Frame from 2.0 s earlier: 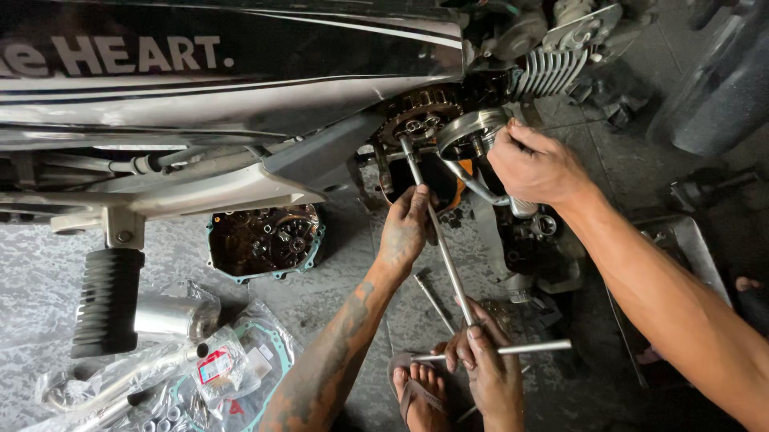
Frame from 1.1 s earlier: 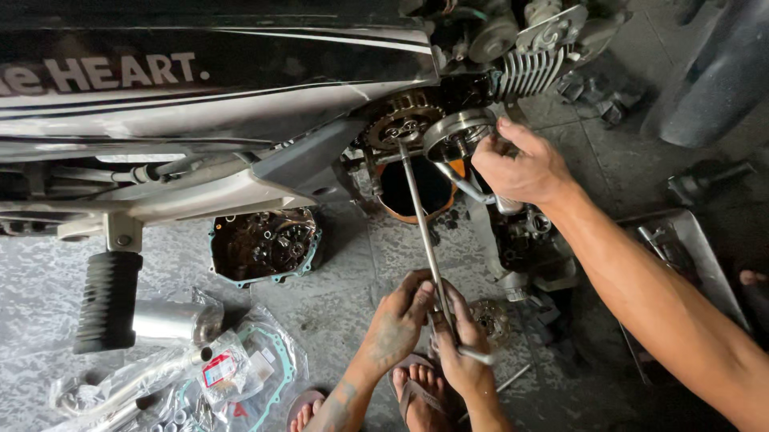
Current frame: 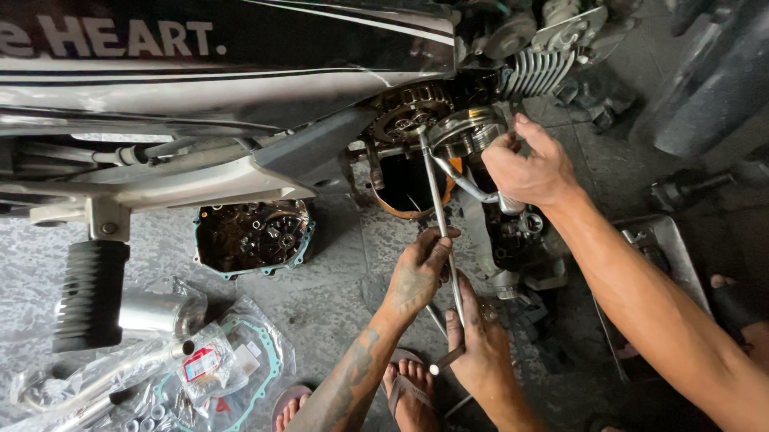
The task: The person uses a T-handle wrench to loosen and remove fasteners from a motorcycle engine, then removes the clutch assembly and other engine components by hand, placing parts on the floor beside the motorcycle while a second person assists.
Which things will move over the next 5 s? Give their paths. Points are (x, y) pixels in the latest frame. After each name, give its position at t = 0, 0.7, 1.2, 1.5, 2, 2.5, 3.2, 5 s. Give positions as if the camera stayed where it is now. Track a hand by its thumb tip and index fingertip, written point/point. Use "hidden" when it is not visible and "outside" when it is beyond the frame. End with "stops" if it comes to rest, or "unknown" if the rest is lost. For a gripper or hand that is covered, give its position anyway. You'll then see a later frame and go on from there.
long steel T-handle wrench: (446, 240) (447, 243) (456, 239) (462, 240) (467, 236) (469, 230) (472, 242) (434, 249)
left hand: (448, 240)/(457, 237) (451, 245)/(458, 239) (462, 243)/(465, 237) (470, 245)/(470, 237) (477, 240)/(471, 230) (478, 230)/(475, 225) (513, 327)/(490, 352) (440, 282)/(446, 315)
right hand: (508, 121)/(517, 132) (516, 115)/(522, 129) (520, 114)/(528, 128) (523, 118)/(531, 132) (534, 123)/(543, 137) (523, 129)/(538, 141) (581, 119)/(606, 147) (617, 156)/(598, 157)

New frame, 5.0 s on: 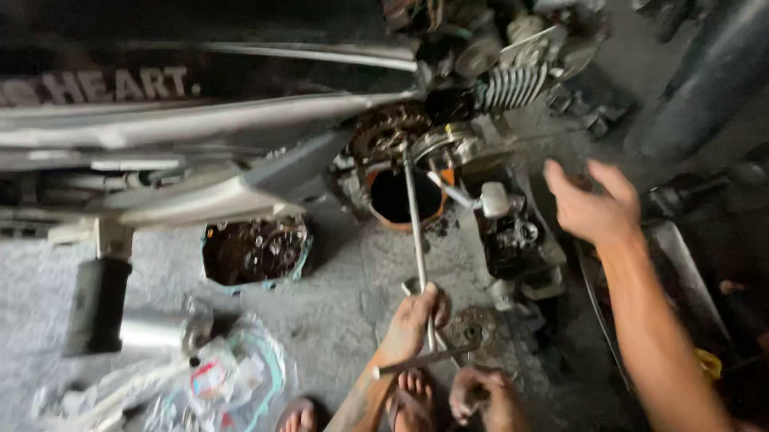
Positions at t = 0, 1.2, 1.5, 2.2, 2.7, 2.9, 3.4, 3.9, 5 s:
long steel T-handle wrench: (419, 254) (414, 260) (413, 260) (436, 258) (436, 290) (438, 288) (440, 260) (439, 252) (423, 256)
left hand: (426, 287)/(433, 322) (420, 321)/(426, 328) (413, 301)/(426, 303) (449, 283)/(443, 303) (392, 223)/(400, 220) (374, 173)/(387, 177) (373, 150)/(385, 159) (377, 151)/(388, 156) (372, 155)/(379, 157)
right hand: (602, 151)/(580, 153) (488, 377)/(458, 364) (508, 365)/(466, 356) (441, 364)/(457, 279) (448, 365)/(452, 330) (454, 354)/(443, 344) (460, 326)/(443, 315) (462, 323)/(443, 313) (442, 324)/(418, 297)

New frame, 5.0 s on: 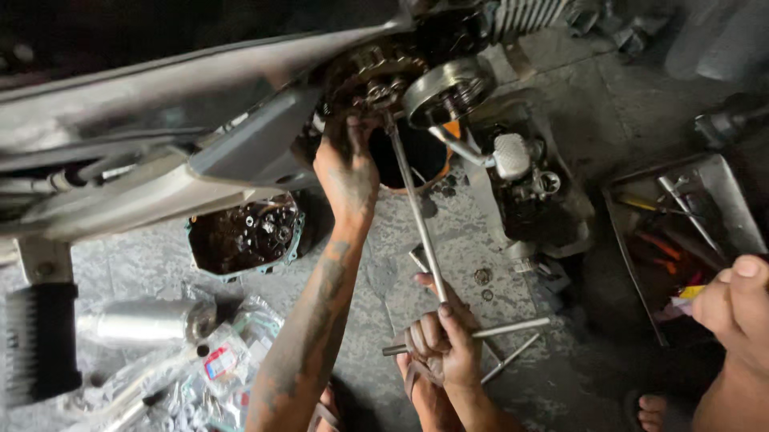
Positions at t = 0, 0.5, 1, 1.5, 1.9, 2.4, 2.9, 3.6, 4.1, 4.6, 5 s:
left hand: (351, 117)/(361, 117) (360, 106)/(366, 101) (423, 241)/(441, 243) (437, 232)/(447, 245) (427, 221)/(447, 240) (436, 246)/(448, 280) (345, 117)/(398, 127) (337, 102)/(374, 96) (353, 96)/(357, 96) (351, 94)/(357, 95) (351, 90)/(370, 109)
right hand: (449, 307)/(421, 277) (447, 302)/(441, 268) (423, 319)/(440, 265) (444, 319)/(445, 268) (444, 323)/(452, 261) (464, 388)/(497, 305) (717, 292)/(710, 264) outside/(760, 278) outside/(757, 286) (751, 253)/(745, 262) outside

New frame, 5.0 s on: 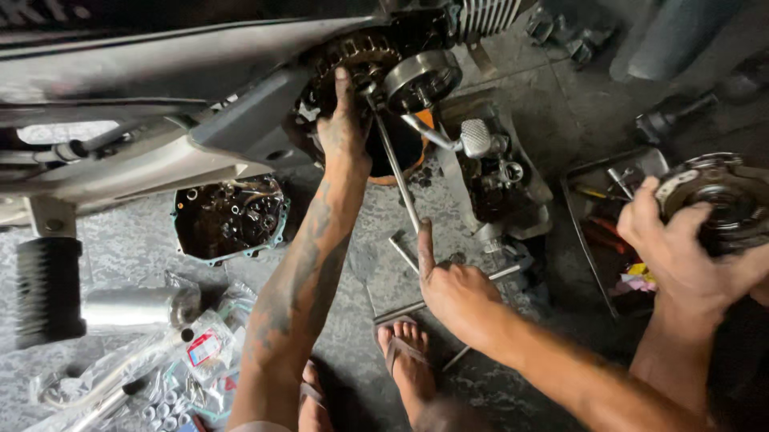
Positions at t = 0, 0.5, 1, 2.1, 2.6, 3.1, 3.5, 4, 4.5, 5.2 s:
long steel T-handle wrench: (407, 202) (406, 201) (415, 199) (423, 202) (420, 201) (422, 202) (420, 207) (416, 200) (408, 206) (408, 208)
left hand: (339, 77)/(354, 97) (375, 117)/(398, 128) (357, 102)/(391, 119) (345, 82)/(384, 102) (347, 78)/(382, 105) (337, 79)/(375, 110) (340, 83)/(385, 100) stops
right hand: (730, 217)/(695, 202) outside/(642, 185) (758, 246)/(675, 186) (468, 281)/(457, 223) (684, 225)/(666, 225) (642, 221)/(551, 226) (485, 277)/(452, 262) (441, 275)/(459, 221) (408, 290)/(421, 236) (466, 250)/(448, 244)

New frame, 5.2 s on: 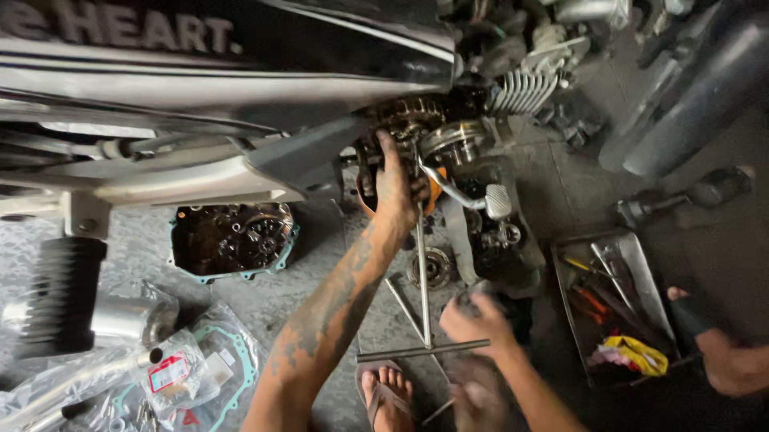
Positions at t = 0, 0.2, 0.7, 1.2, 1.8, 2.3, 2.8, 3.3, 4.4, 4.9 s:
long steel T-handle wrench: (422, 257) (421, 264) (414, 263) (418, 253) (415, 252) (414, 262) (428, 263) (424, 259) (464, 368) (462, 365)
left hand: (380, 134)/(411, 157) (376, 133)/(409, 161) (374, 134)/(411, 155) (375, 136)/(404, 162) (374, 135)/(410, 152) (373, 136)/(409, 156) (375, 136)/(401, 167) (377, 138)/(410, 162) outside outside
right hand: (468, 304)/(454, 297) (500, 276)/(490, 260) (545, 317)/(547, 305) (551, 331)/(547, 321) (553, 337)/(556, 333) (555, 336)/(557, 330) (601, 231)/(539, 225) (541, 196)/(463, 198) (450, 171)/(434, 146) (487, 175)/(489, 180)

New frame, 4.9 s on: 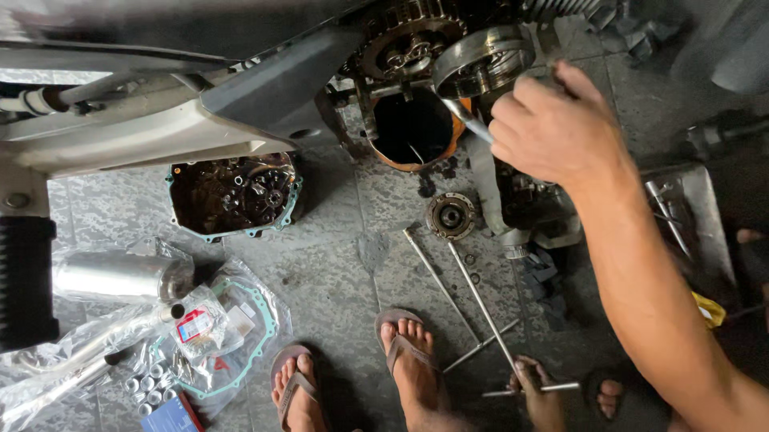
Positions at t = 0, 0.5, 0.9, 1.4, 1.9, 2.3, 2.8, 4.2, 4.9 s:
left hand: outside/(357, 420) (385, 404)/(378, 397) (414, 337)/(420, 327) (423, 355)/(426, 342) (414, 288)/(414, 282) (396, 189)/(378, 147) (391, 195)/(379, 158) (430, 306)/(427, 294) (418, 293)/(414, 284)
right hand: (526, 99)/(528, 106) (511, 56)/(520, 56) (545, 68)/(551, 76) (516, 59)/(520, 71) (533, 41)/(543, 63) (530, 58)/(516, 77) (547, 50)/(542, 72) (526, 67)/(535, 84) (524, 70)/(530, 94)

